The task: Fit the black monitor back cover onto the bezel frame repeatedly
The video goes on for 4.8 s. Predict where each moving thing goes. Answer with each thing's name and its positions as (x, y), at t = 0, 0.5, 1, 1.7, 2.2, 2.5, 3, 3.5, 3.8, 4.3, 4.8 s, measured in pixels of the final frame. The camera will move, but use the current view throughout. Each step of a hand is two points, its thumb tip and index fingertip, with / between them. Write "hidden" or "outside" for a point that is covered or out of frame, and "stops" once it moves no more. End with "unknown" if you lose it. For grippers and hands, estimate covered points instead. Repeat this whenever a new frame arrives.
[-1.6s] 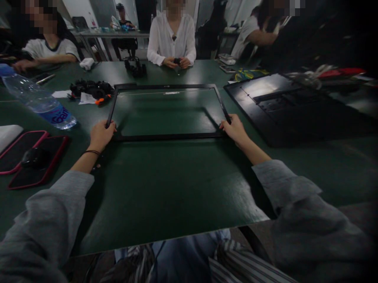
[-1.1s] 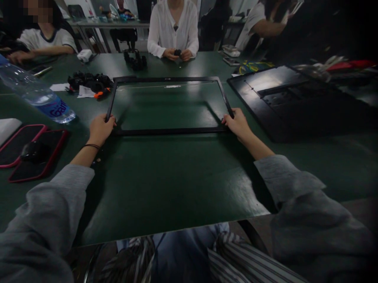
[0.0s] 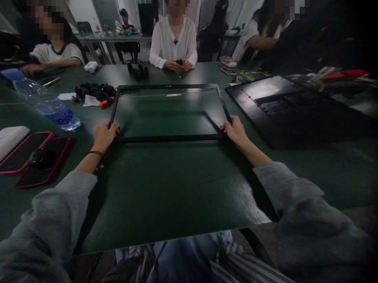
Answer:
black monitor bezel frame: (170, 112) (171, 81) (169, 113) stops
left hand: (116, 123)/(117, 130) (102, 114)/(102, 109) (116, 124)/(117, 130) stops
right hand: (224, 123)/(224, 118) (241, 110)/(245, 98) (223, 123)/(224, 118) stops

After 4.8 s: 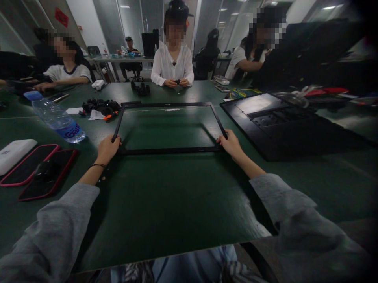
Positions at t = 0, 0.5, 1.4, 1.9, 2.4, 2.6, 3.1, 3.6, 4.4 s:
black monitor bezel frame: (169, 127) (169, 127) (168, 128) (168, 128) (168, 124) (170, 106) (169, 125) (169, 128) (170, 118)
left hand: (119, 138)/(120, 141) (119, 139)/(120, 142) (119, 138)/(120, 141) (119, 139)/(120, 142) (117, 134)/(119, 137) (111, 129)/(112, 126) (118, 136)/(118, 138) (120, 138)/(120, 141) unknown
right hand: (220, 138)/(219, 132) (220, 138)/(220, 132) (220, 138)/(220, 132) (220, 138)/(220, 132) (221, 135)/(221, 129) (227, 128)/(231, 119) (220, 135)/(222, 128) (220, 137)/(222, 130) (224, 131)/(227, 124)

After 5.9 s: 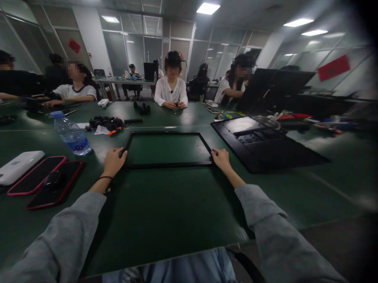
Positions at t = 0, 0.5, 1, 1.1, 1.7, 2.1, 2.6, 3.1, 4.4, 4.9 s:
black monitor bezel frame: (167, 149) (168, 148) (178, 132) (179, 131) (173, 139) (174, 139) (176, 140) (176, 139) (169, 140) (169, 139)
black monitor back cover: (260, 144) (260, 144) (241, 147) (232, 149) (174, 145) (175, 138) stops
left hand: (126, 152)/(124, 149) (137, 165)/(134, 163) (135, 158)/(133, 156) (136, 158)/(134, 156) (140, 160)/(136, 156) (144, 158)/(141, 154) (145, 158)/(142, 155) (130, 153)/(128, 146) (124, 152)/(123, 147) (124, 150)/(123, 145)

